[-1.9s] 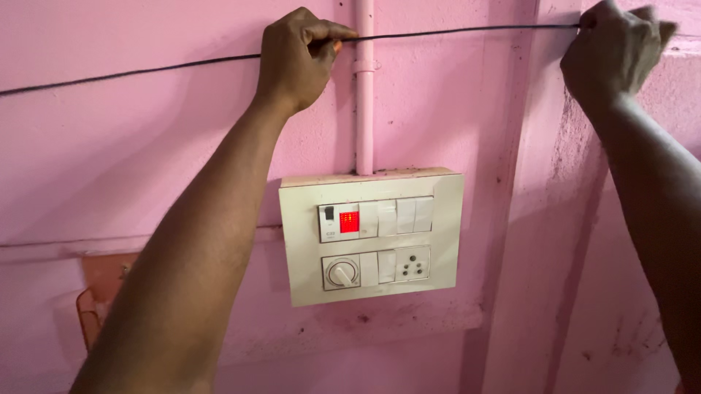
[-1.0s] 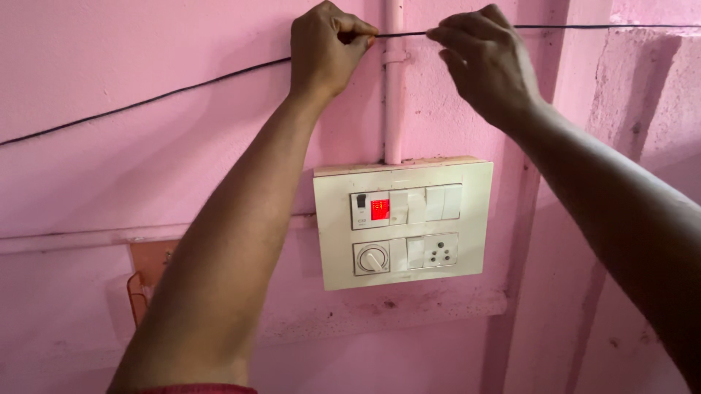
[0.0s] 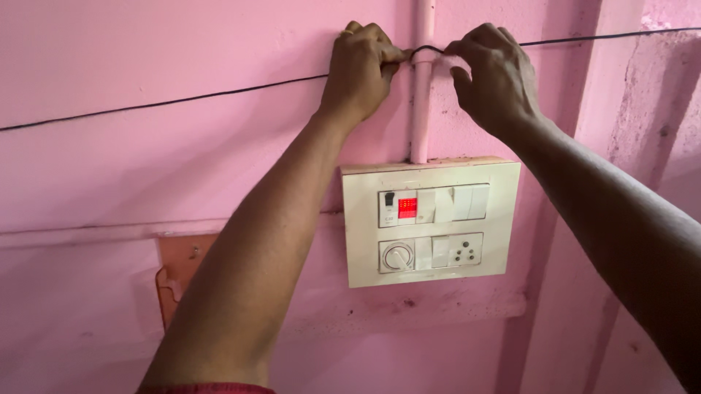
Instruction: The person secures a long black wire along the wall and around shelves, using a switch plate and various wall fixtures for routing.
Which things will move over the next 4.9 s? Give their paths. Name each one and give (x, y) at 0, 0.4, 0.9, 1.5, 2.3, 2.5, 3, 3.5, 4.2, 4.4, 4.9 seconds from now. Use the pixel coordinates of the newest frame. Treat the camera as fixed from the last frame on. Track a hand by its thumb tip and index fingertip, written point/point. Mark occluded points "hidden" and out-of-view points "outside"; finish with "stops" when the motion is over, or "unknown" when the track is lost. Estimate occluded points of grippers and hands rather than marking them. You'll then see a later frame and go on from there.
long thin black wire: (426, 47) (443, 55) (394, 78) (364, 68) (287, 90) (254, 112) (192, 139) (94, 169) outside outside outside
left hand: (400, 60)/(407, 55) (388, 100)/(423, 62) (348, 97)/(353, 92) (286, 70)/(290, 67) (219, 91)/(223, 88) (186, 117)/(191, 113) (138, 153)/(143, 148) (29, 190)/(41, 187) outside outside outside
right hand: (455, 70)/(450, 51) (474, 86)/(469, 52) (467, 95)/(457, 75) (453, 85)/(437, 58) (355, 96)/(348, 83) (317, 112)/(320, 111) (272, 126)/(279, 133) (181, 150)/(187, 156) (8, 194)/(18, 202) outside outside

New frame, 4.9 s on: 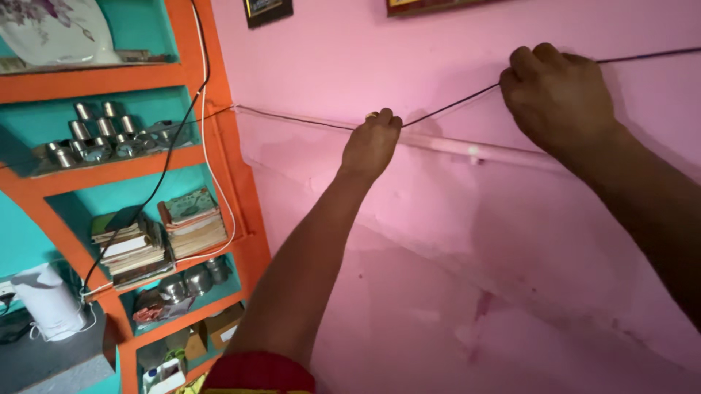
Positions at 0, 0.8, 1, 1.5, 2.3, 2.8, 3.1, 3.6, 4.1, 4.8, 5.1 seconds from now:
long thin black wire: (433, 114) (372, 104) (346, 104) (290, 103) (262, 103) (246, 92) (240, 89) (261, 97) (288, 99) stops
left hand: (384, 133)/(390, 129) (340, 113)/(344, 112) (317, 114)/(321, 112) (263, 120)/(265, 118) (242, 123)/(243, 121) (226, 119)/(228, 117) (229, 113)/(231, 113) (255, 112)/(257, 112) (285, 99)/(285, 102) (276, 102)/(278, 102) (275, 102)/(277, 102)
right hand: (523, 89)/(526, 89) (420, 101)/(420, 101) (396, 102)/(396, 103) (356, 101)/(356, 103) (309, 106)/(310, 107) (279, 92)/(282, 95) (284, 94)/(287, 96) (289, 100)/(292, 102) (297, 97)/(293, 97) (295, 101)/(296, 101) (294, 102)/(296, 102)

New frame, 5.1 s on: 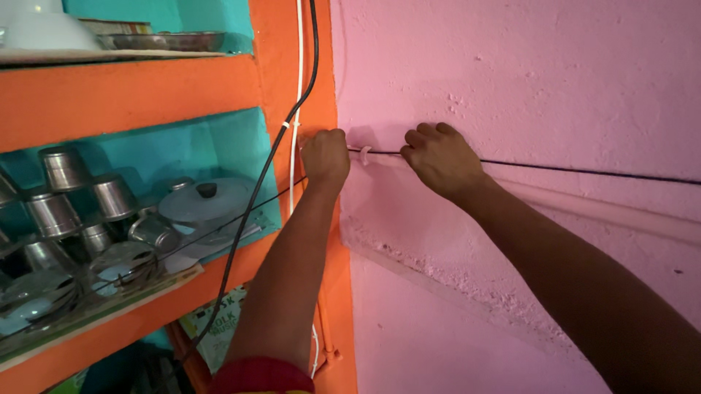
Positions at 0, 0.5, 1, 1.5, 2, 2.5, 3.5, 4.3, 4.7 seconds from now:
long thin black wire: (378, 152) (350, 154) (296, 178) (177, 236) (202, 227) (230, 214) (212, 214) (148, 258) (126, 266)
left hand: (335, 145)/(338, 145) (323, 162)/(324, 161) (247, 208)/(251, 206) (88, 287)/(102, 277) (132, 278)/(138, 271) (167, 229)/(164, 230) (153, 225)/(149, 227) (52, 293)/(50, 298) outside
right hand: (416, 160)/(414, 158) (411, 162)/(410, 161) (408, 177)/(408, 176) (377, 182)/(384, 187) (368, 182)/(373, 183) (377, 184)/(380, 185) (379, 186)/(382, 187) (367, 197)/(373, 191) (276, 283)/(269, 267)

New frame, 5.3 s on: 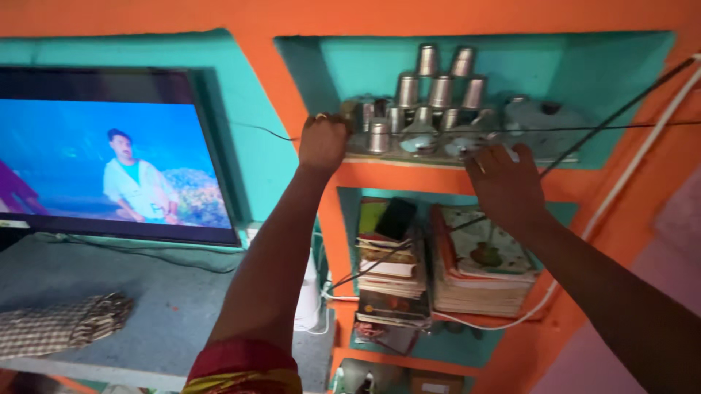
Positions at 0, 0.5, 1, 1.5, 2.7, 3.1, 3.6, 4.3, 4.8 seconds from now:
long thin black wire: (460, 132) (391, 126) (361, 124) (339, 129) (310, 129) (316, 129) (322, 136) (301, 111) (282, 90)
left hand: (342, 132)/(341, 134) (301, 122)/(302, 124) (292, 117)/(297, 107) (296, 124)/(303, 105) (286, 126)/(291, 112) (300, 123)/(304, 114) (302, 126)/(317, 109) (235, 111)/(244, 110) (216, 87)/(230, 83)
right hand: (482, 176)/(475, 158) (367, 181)/(361, 167) (337, 180)/(329, 154) (329, 181)/(319, 154) (320, 183)/(314, 154) (326, 180)/(322, 158) (332, 181)/(331, 159) (342, 180)/(355, 155) (337, 178)/(350, 160)

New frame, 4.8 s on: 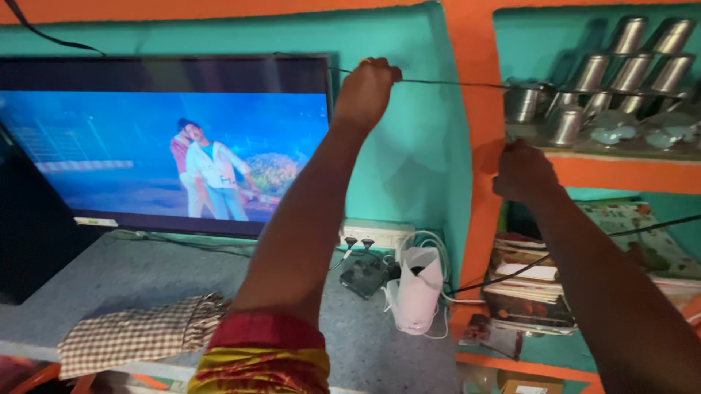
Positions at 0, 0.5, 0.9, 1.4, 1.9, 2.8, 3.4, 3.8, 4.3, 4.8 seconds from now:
long thin black wire: (460, 83) (494, 29) (509, 21) (507, 15) (503, 15) (514, 14) (544, 9) (546, 8) (536, 8) (506, 15)
left hand: (380, 81)/(394, 76) (389, 14)/(394, 6) outside outside outside outside outside outside outside outside
right hand: (498, 182)/(510, 162) (497, 184)/(510, 170) (491, 184)/(502, 161) (494, 147)/(502, 151) (497, 144)/(500, 144) (504, 142)/(504, 139) (515, 144)/(516, 140) (532, 148)/(531, 142) (534, 152)/(534, 140) (543, 145)/(543, 138)

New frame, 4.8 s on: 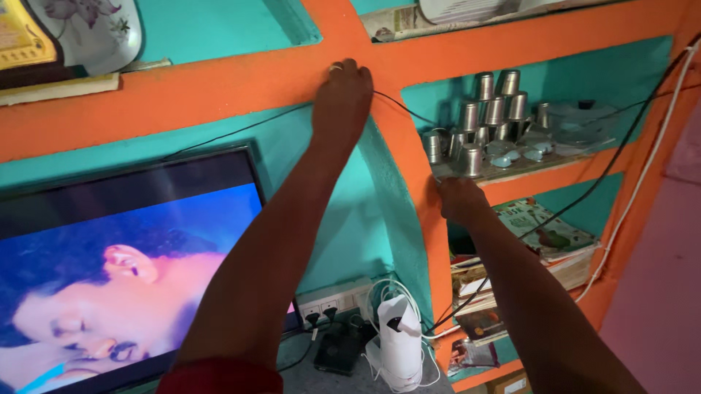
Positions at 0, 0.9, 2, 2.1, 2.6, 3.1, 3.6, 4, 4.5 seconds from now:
long thin black wire: (400, 104) (429, 120) (574, 149) (576, 145) (614, 114) (624, 110) (655, 97) (692, 71) outside
left hand: (354, 86)/(352, 83) (476, 116)/(482, 108) (551, 151)/(553, 148) (555, 152)/(556, 148) (585, 148)/(586, 143) (591, 154)/(596, 147) (592, 129)/(590, 124) (632, 98)/(635, 95) (671, 78)/(667, 82)
right hand: (447, 200)/(444, 194) (428, 216)/(420, 202) outside outside outside outside outside outside outside

